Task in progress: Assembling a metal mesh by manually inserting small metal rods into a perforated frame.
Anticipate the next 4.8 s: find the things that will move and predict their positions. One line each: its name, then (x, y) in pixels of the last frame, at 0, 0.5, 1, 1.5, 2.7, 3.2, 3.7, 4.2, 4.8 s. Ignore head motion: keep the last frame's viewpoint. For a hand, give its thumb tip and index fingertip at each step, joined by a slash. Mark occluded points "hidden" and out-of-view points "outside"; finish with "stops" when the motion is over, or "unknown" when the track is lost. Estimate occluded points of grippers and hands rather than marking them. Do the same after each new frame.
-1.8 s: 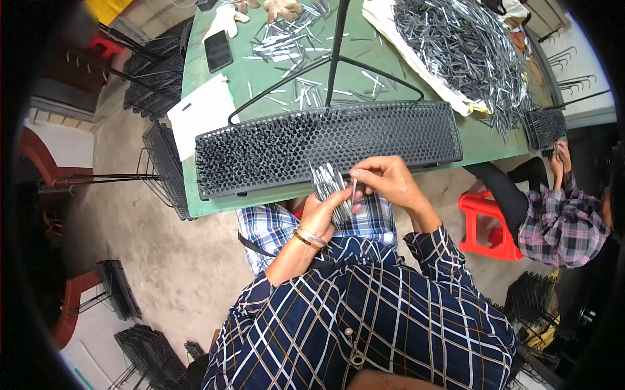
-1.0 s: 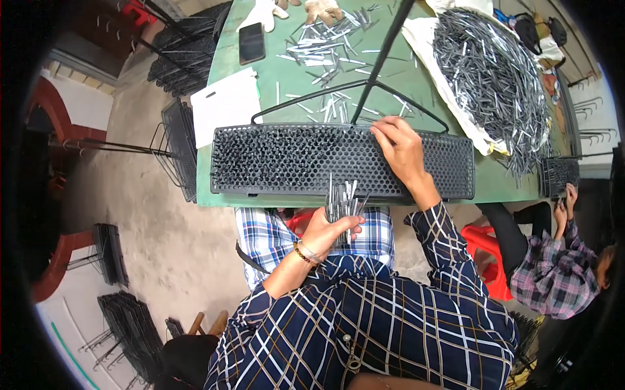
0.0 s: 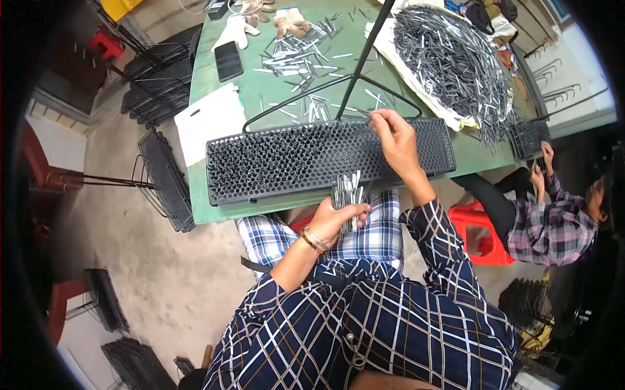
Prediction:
bundle of small metal rods: (348, 198) (341, 197) (337, 194) (339, 192) (341, 195) (338, 196) (337, 197) (335, 195) (338, 200)
small metal rod: hidden hidden (355, 184) (351, 108) hidden hidden hidden hidden hidden
small metal rod: hidden hidden hidden hidden hidden hidden hidden (352, 185) (348, 121)
left hand: (363, 209)/(367, 207) (353, 204)/(353, 200) (351, 199)/(350, 193) (352, 194)/(352, 192) (357, 197)/(355, 190) (355, 199)/(355, 196) (354, 200)/(353, 195) (353, 197)/(350, 190) (354, 201)/(353, 195)
right hand: (376, 118)/(372, 118) (352, 122)/(351, 117) (360, 160)/(359, 161) (358, 116)/(358, 110) (356, 180)/(353, 180) (342, 118)/(342, 111) (342, 132)/(343, 125) (353, 171)/(351, 173) (351, 116)/(349, 114)

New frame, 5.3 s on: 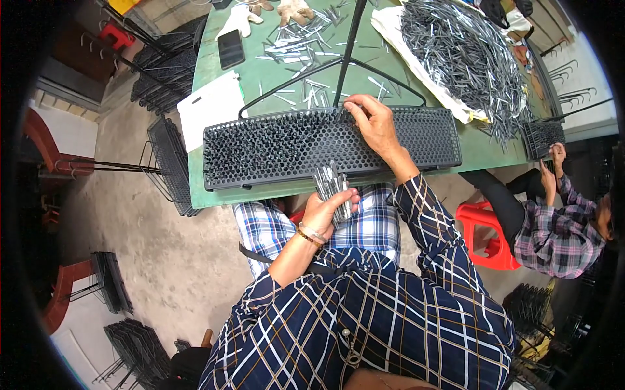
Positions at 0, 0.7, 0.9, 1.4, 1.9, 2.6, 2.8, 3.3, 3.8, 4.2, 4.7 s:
small metal rod: hidden hidden hidden hidden hidden (344, 167) (343, 151) hidden hidden hidden hidden
small metal rod: hidden hidden hidden hidden hidden hidden hidden hidden hidden (344, 181) (349, 169)
right hand: (350, 105)/(349, 100) (348, 127)/(348, 120) (340, 153)/(340, 154) (358, 112)/(356, 110) (348, 118)/(348, 112) (346, 154)/(345, 159) (350, 137)/(344, 139) (333, 117)/(331, 111) (341, 159)/(345, 156) (346, 171)/(343, 171) (353, 151)/(349, 151)

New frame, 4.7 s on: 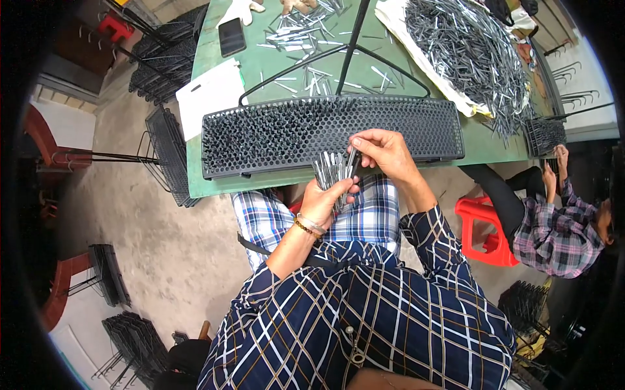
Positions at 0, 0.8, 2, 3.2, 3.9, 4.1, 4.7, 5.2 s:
small metal rod: (352, 159) (360, 143) hidden hidden hidden hidden hidden hidden
right hand: (356, 141)/(351, 140) (367, 129)/(363, 124) (361, 133)/(356, 128) (347, 105)/(343, 98) (350, 113)/(348, 105) (344, 156)/(344, 155) (339, 106)/(340, 101) (331, 109)/(332, 102)

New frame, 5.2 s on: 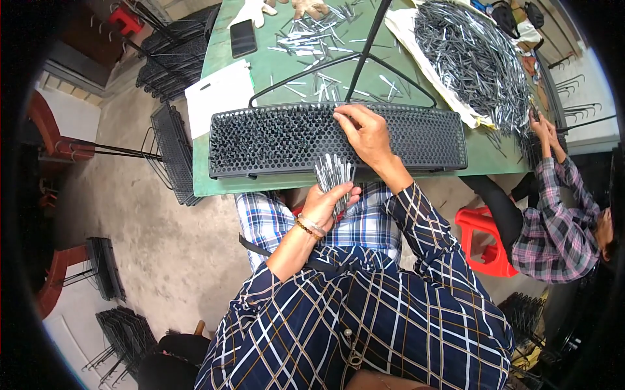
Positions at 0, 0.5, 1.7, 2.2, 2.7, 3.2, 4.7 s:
small metal rod: hidden hidden (355, 155) (348, 116) (347, 118) (348, 116) hidden
right hand: (340, 115)/(341, 108) (337, 115)/(338, 109) (360, 141)/(356, 141) (350, 112)/(347, 105) (351, 112)/(350, 105) (354, 112)/(351, 107) (337, 128)/(336, 121)

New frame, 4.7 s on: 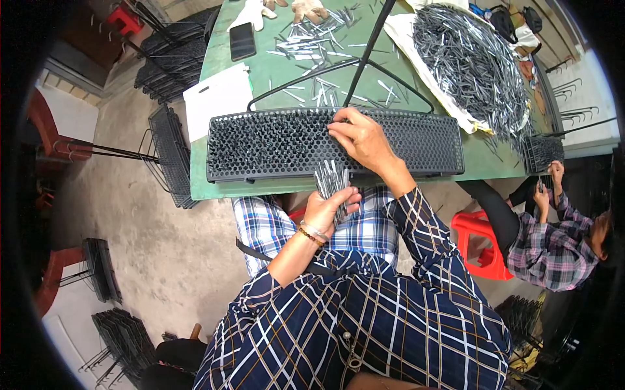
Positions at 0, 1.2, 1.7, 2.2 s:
small metal rod: hidden (346, 174) (340, 120) (335, 123)
right hand: (335, 133)/(334, 126) (349, 169)/(346, 167) (346, 120)/(340, 114) (340, 124)/(336, 117)

